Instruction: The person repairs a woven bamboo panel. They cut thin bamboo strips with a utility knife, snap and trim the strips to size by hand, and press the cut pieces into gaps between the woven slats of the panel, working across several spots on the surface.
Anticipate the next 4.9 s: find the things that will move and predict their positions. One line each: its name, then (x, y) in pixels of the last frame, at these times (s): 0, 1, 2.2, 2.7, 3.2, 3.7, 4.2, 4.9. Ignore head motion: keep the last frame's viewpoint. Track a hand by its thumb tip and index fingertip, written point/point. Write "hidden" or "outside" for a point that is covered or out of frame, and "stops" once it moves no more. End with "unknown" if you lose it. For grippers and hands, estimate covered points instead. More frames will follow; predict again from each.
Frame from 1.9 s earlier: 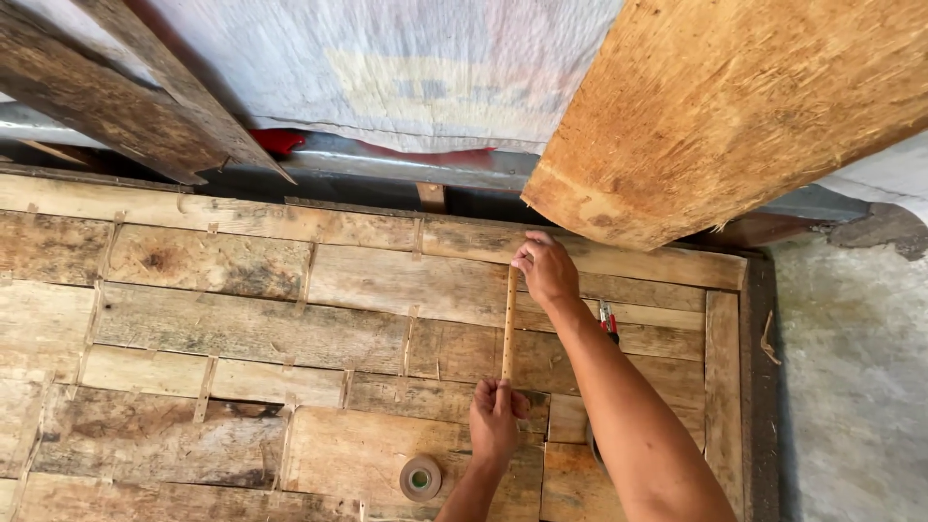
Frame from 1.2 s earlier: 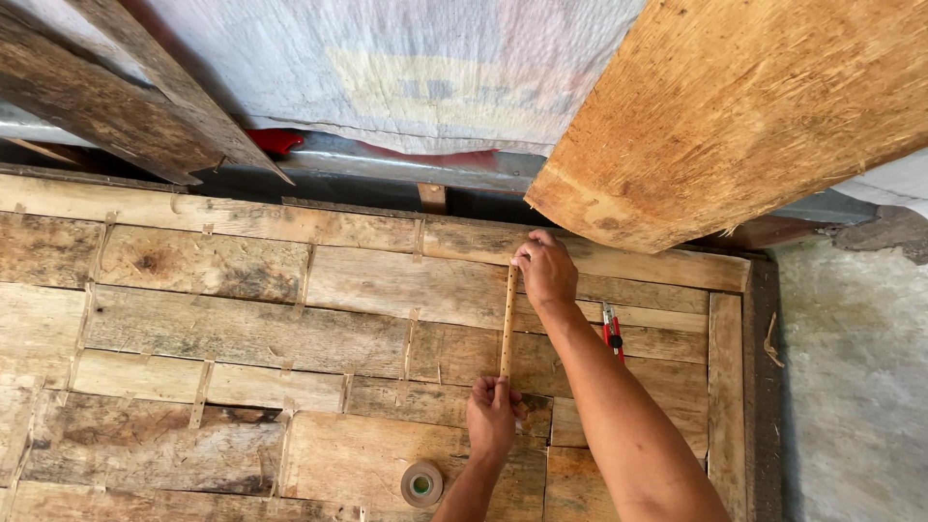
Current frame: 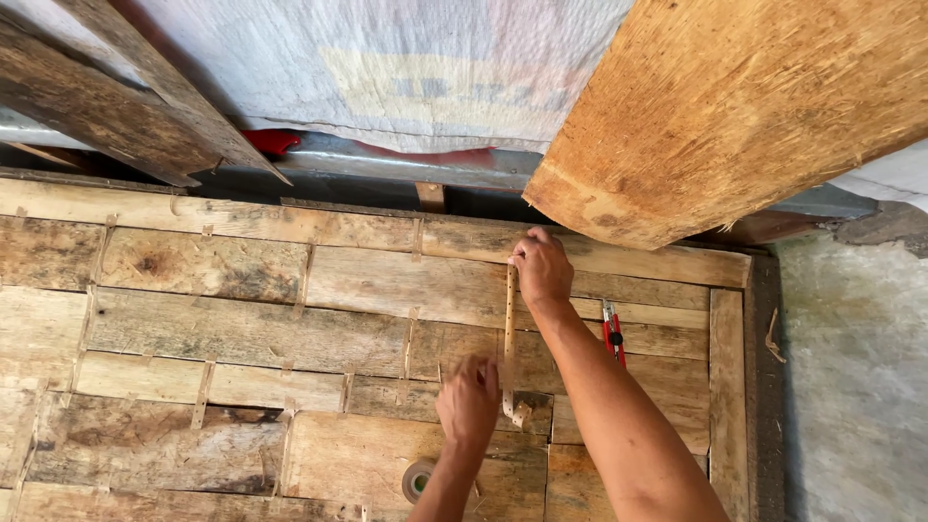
left hand: (487, 358)/(487, 366) (495, 294)/(498, 258) stops
right hand: (510, 259)/(516, 262) (529, 253)/(527, 246) (512, 251)/(534, 254) (513, 258)/(536, 257) (519, 273)/(538, 273) (507, 274)/(541, 268) (507, 286)/(536, 268) (504, 295)/(537, 268)

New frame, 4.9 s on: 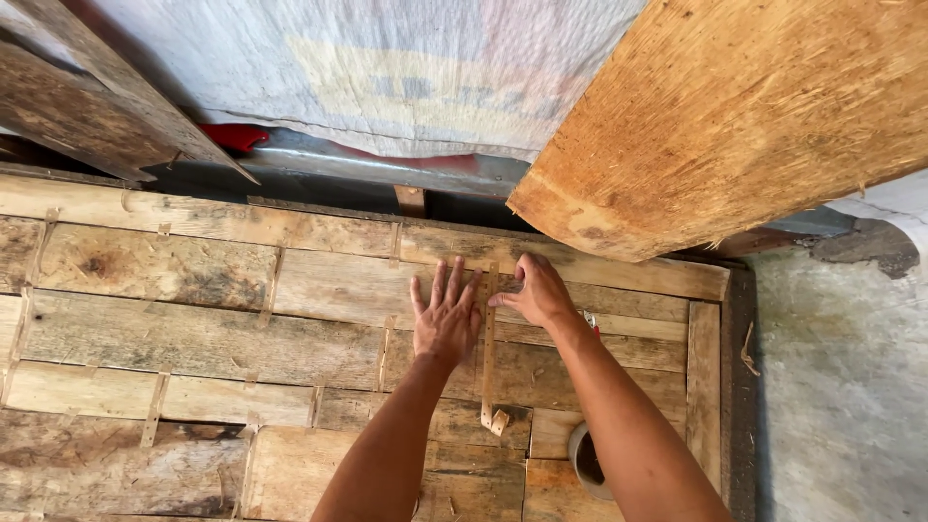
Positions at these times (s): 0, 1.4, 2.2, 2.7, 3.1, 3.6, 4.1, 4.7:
left hand: (476, 304)/(477, 268) (484, 308)/(476, 267) (497, 313)/(475, 267) (503, 325)/(476, 266) (503, 342)/(477, 265) (498, 363)/(476, 266) stops

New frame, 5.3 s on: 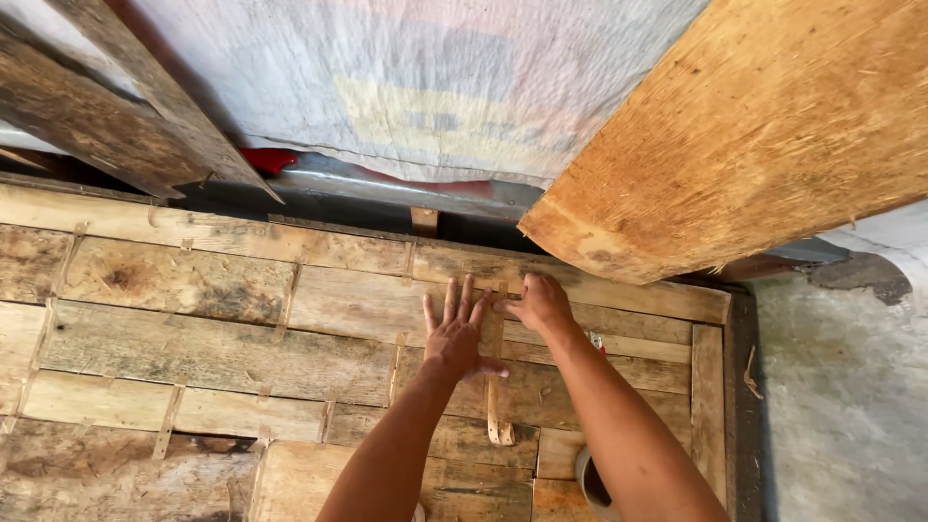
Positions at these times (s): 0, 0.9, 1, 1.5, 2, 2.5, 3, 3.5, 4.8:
thin tan strip: (494, 362) (495, 364) (493, 365) (495, 364) (496, 362) (496, 363) (499, 368) (497, 373) (500, 421)
left hand: (507, 381)/(488, 288) (506, 380)/(486, 287) (508, 379)/(485, 288) (507, 381)/(488, 288) (505, 385)/(490, 284) (501, 389)/(488, 286) (487, 345)/(491, 287) (478, 353)/(471, 361) (515, 421)/(511, 431)
right hand: (494, 310)/(528, 299) (492, 296)/(527, 297) (493, 295)/(525, 298) (497, 280)/(528, 301) (506, 308)/(523, 309) (494, 343)/(528, 349) (491, 361)/(522, 344) (490, 368)/(527, 338) (482, 341)/(519, 360)

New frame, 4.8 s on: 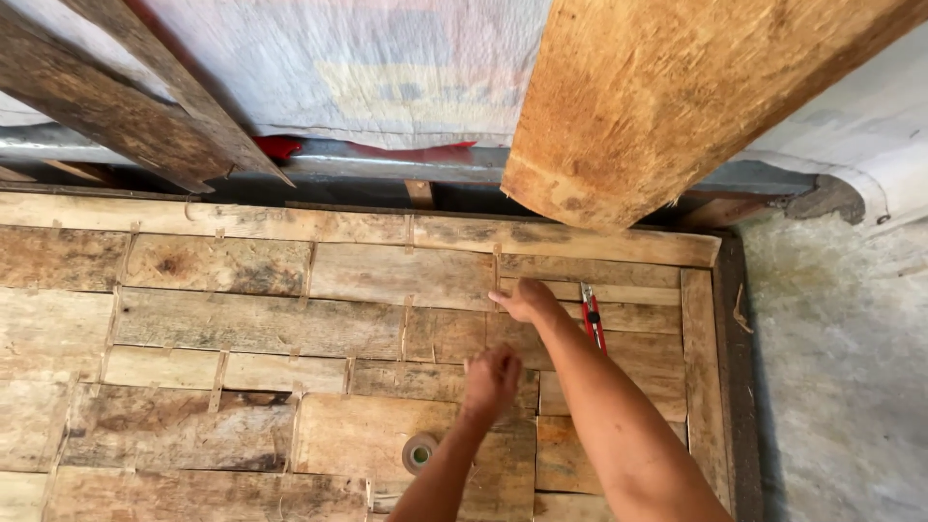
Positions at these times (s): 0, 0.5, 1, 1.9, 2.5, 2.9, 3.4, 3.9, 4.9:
thin tan strip: (505, 357) (477, 288) (495, 269) (488, 253) (482, 253) (477, 256) (456, 331) (501, 454) outside
left hand: (517, 356)/(516, 366) (471, 273)/(478, 291) (490, 255)/(489, 266) (480, 245)/(480, 257) (469, 245)/(472, 260) (468, 249)/(475, 257) (459, 325)/(463, 336) (501, 458)/(499, 460) outside
right hand: (488, 297)/(525, 314) (503, 318)/(523, 299) (490, 323)/(523, 291) (517, 243)/(507, 219) (495, 253)/(524, 234) (493, 255)/(519, 234) (509, 291)/(512, 275) (511, 438)/(506, 443) outside

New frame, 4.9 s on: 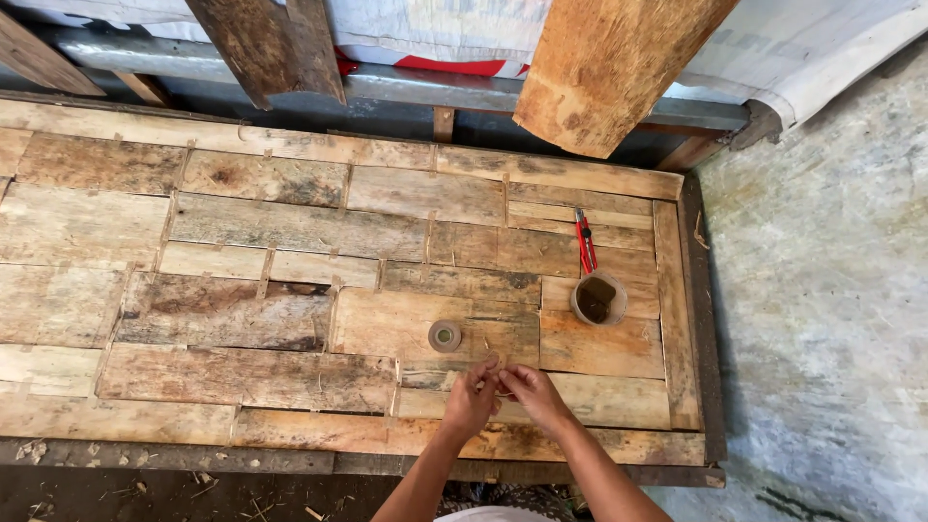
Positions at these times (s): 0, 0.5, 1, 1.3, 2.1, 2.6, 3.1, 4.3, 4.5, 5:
thin tan strip: (500, 380) (508, 375) (583, 330) (608, 308) (602, 289) (599, 290) (589, 307) (577, 235) (574, 233) (567, 234)
left hand: (495, 379)/(497, 362) (503, 387)/(501, 376) (573, 348)/(571, 357) (589, 321)/(577, 328) (590, 306)/(582, 314) (588, 306)/(579, 314) (581, 319)/(578, 328) (580, 239)/(579, 246) (579, 240)/(577, 246) (573, 241)/(570, 244)
right hand: (502, 373)/(494, 377) (512, 375)/(513, 381) (582, 332)/(587, 337) (615, 307)/(629, 303) (603, 286)/(619, 277) (590, 291)/(625, 281) (600, 287)/(615, 294) (650, 228)/(664, 226) (656, 226)/(668, 225) (630, 214)/(631, 218)

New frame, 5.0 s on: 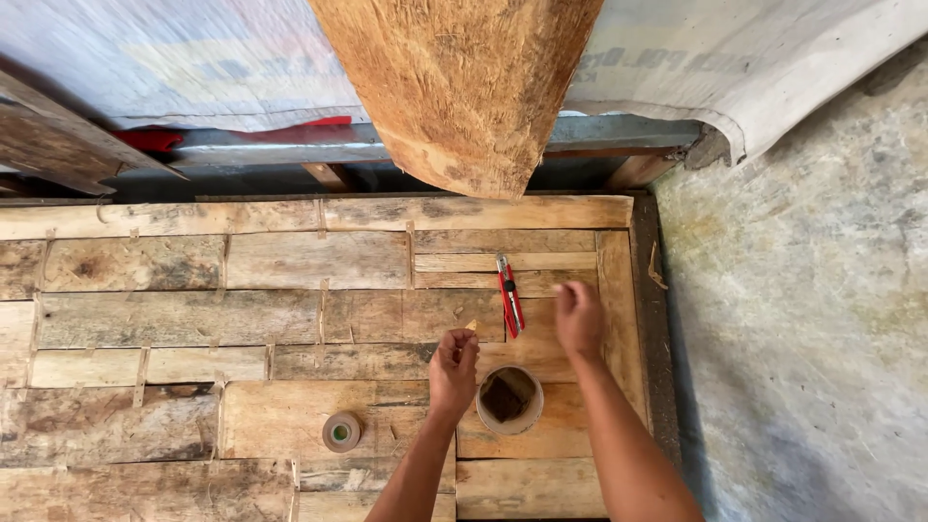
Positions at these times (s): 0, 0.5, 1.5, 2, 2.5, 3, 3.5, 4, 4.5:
thin tan strip: (470, 328) (450, 315) (483, 249) (498, 218) (495, 239) stops
red utility knife: (509, 296) (495, 287) (453, 310) stops
left hand: (474, 339)/(475, 338) (455, 327)/(458, 326) (486, 258)/(488, 260) (502, 228)/(503, 227) (488, 251)/(491, 259) (481, 266)/(486, 271) (482, 272)/(487, 277) (481, 272)/(485, 278) (482, 263)/(491, 277)
right hand: (557, 285)/(561, 287) (492, 306)/(506, 291) (502, 224)/(516, 198) (521, 219)/(521, 196) (516, 220)/(521, 197) (504, 219)/(523, 199) (497, 219)/(524, 195) stops

